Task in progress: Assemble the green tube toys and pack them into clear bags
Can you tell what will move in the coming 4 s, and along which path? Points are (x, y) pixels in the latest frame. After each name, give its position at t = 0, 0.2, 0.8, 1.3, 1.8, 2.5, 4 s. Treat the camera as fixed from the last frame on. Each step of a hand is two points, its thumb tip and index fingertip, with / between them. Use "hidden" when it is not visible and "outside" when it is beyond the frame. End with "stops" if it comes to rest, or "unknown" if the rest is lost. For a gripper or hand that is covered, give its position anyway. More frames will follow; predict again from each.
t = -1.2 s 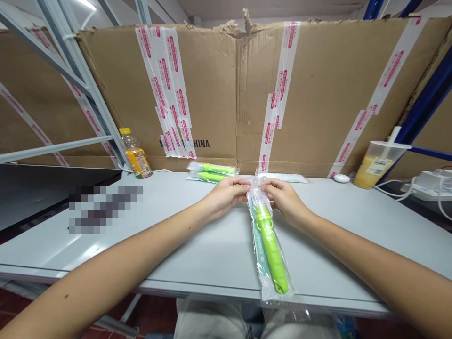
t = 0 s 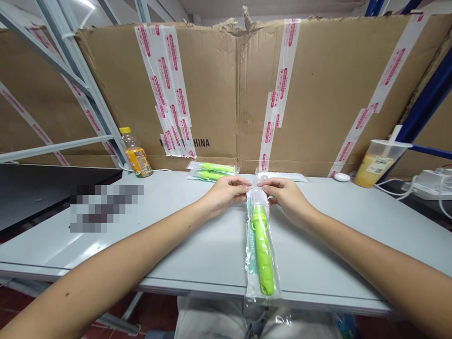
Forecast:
green tube toy packed in clear bag: (261, 245) (261, 244) (259, 240) (262, 240) (261, 240) (257, 246) (211, 173)
left hand: (253, 189)/(252, 187) (252, 188)/(251, 186) (250, 184)/(250, 182) (252, 182)/(250, 184) (252, 183)/(241, 183) (257, 188)/(257, 194) (185, 165)/(184, 164)
right hand: (261, 188)/(259, 187) (260, 188)/(260, 187) (266, 187)/(267, 187) (267, 187)/(270, 189) (263, 184)/(266, 189) (257, 187)/(256, 195) (277, 177)/(277, 174)

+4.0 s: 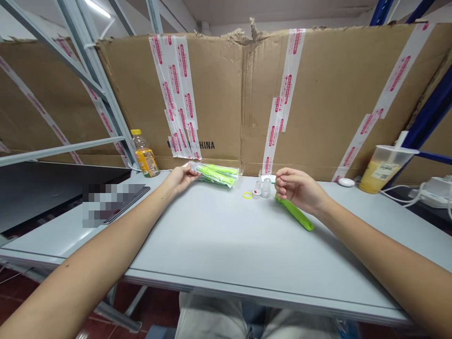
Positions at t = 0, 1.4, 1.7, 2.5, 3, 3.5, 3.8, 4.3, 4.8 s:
green tube toy packed in clear bag: (216, 174) (231, 183) (220, 182) stops
green tube toy body: (295, 214) (295, 213) (293, 217) (274, 214) (270, 209) (270, 203) (269, 206) (268, 207) (272, 203)
small yellow ring: (247, 196) (247, 196) (247, 196) (253, 194) (251, 196) (249, 192) (251, 193) (251, 193) (253, 189)
left hand: (192, 167)/(190, 166) (226, 187)/(228, 186) (247, 199)/(248, 198) (251, 193)/(250, 197) (252, 197)/(250, 193) (248, 195)/(245, 186) (251, 195)/(250, 194) (251, 198)/(247, 199) (250, 195)/(251, 193)
right hand: (280, 180)/(281, 177) (282, 206)/(285, 196) (277, 212)/(277, 207) (260, 213)/(255, 196) (258, 210)/(256, 199) (258, 204)/(258, 197) (258, 207)/(256, 199) (257, 209)/(256, 199) (258, 200)/(259, 191)

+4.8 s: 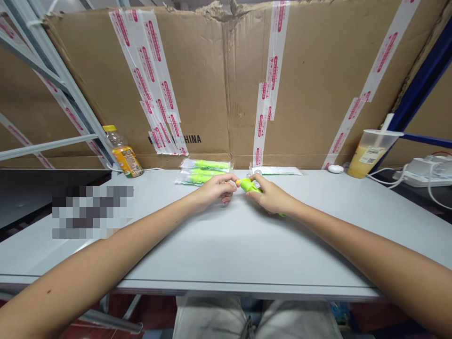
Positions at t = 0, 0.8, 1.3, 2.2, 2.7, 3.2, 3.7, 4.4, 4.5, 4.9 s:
small yellow ring: (239, 183) (248, 183) (247, 183) (246, 186) (249, 184) (249, 184) (249, 188) (247, 186) (247, 188) (246, 190)
left hand: (238, 190)/(239, 188) (238, 204)/(252, 190) (235, 198)/(244, 189) (237, 191)/(244, 195) (246, 188)/(238, 195) (253, 191)/(238, 192) (248, 192)/(247, 182) (248, 193)/(251, 177) (247, 194)/(252, 183) (246, 194)/(252, 187)
right hand: (248, 193)/(248, 184) (249, 182)/(256, 177) (247, 192)/(250, 183) (249, 193)/(250, 179) (247, 193)/(252, 182) (246, 192)/(252, 182) (245, 199)/(251, 188) (245, 193)/(256, 191) (245, 193)/(254, 193) (246, 189)/(250, 194)

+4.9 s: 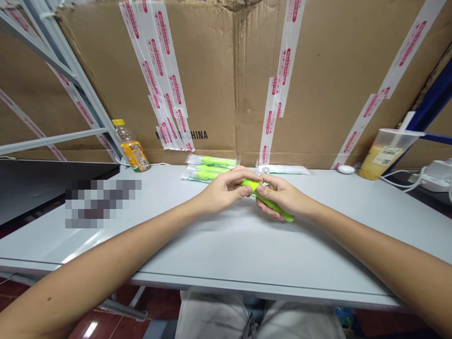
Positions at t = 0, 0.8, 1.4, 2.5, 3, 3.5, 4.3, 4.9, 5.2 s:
green tube toy body: (269, 202) (269, 204) (270, 205) (283, 204) (290, 201) (288, 203) (297, 199) stops
small yellow ring: (254, 187) (254, 191) (254, 190) (266, 196) (271, 196) (270, 199) (283, 193) (283, 189) (281, 188)
white insert with red dot: hidden hidden hidden (254, 181) (254, 190) (254, 195) (268, 187) (269, 183) (267, 182)
clear plastic cap: (265, 172) (265, 172) (265, 172) (265, 172) (265, 172) (265, 172) (263, 172) (255, 180) (258, 179)
left hand: (255, 191)/(261, 184) (255, 194)/(261, 186) (253, 192)/(260, 184) (251, 187)/(258, 177) (249, 186)/(241, 184) (261, 201)/(253, 191) (263, 186)/(273, 174) (258, 183)/(259, 179) (258, 183)/(262, 178)
right hand: (255, 186)/(258, 191) (257, 182)/(256, 202) (259, 179)/(250, 202) (268, 194)/(265, 202) (273, 195)/(274, 202) (272, 200)/(274, 205) (284, 189)/(278, 201) (283, 185)/(263, 179) (283, 186)/(262, 179)

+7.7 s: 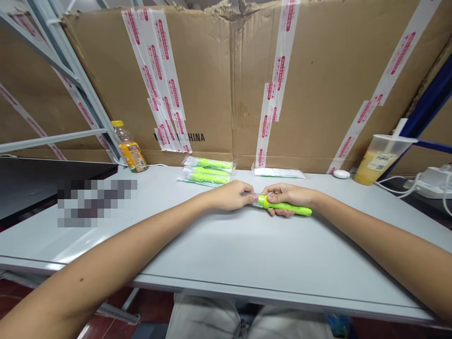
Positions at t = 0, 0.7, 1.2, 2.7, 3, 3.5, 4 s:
green tube toy body: (285, 205) (284, 206) (283, 206) (282, 205) (283, 205) (279, 207) (265, 199)
left hand: (258, 198)/(251, 204) (258, 201)/(255, 200) (257, 206)/(255, 201) (259, 205)/(254, 197) stops
right hand: (267, 200)/(265, 201) (266, 200)/(265, 205) (264, 198)/(263, 203) (262, 192)/(265, 195) (264, 193)/(265, 196) (259, 195)/(266, 195) (258, 204)/(268, 197)

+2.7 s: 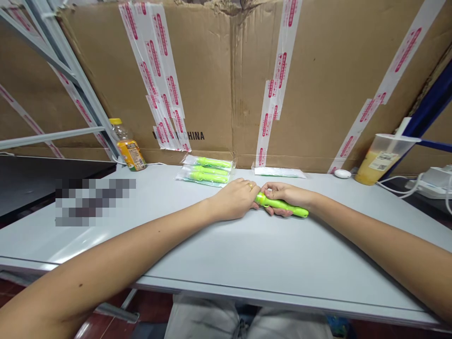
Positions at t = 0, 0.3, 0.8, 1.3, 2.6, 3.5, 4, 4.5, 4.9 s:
green tube toy body: (282, 205) (284, 205) (280, 207) (265, 199) (261, 192) (262, 193) (268, 193) (276, 194) (276, 196)
left hand: (260, 205)/(254, 197) (263, 205)/(258, 194) (256, 204)/(254, 198) (258, 206)/(256, 197) (257, 201)/(251, 197) stops
right hand: (262, 192)/(266, 195) (264, 192)/(265, 196) (260, 194)/(266, 194) (259, 204)/(268, 197) (263, 196)/(268, 195) (260, 199)/(266, 198) (264, 193)/(268, 194) (282, 177)/(281, 171) (285, 177)/(287, 180)

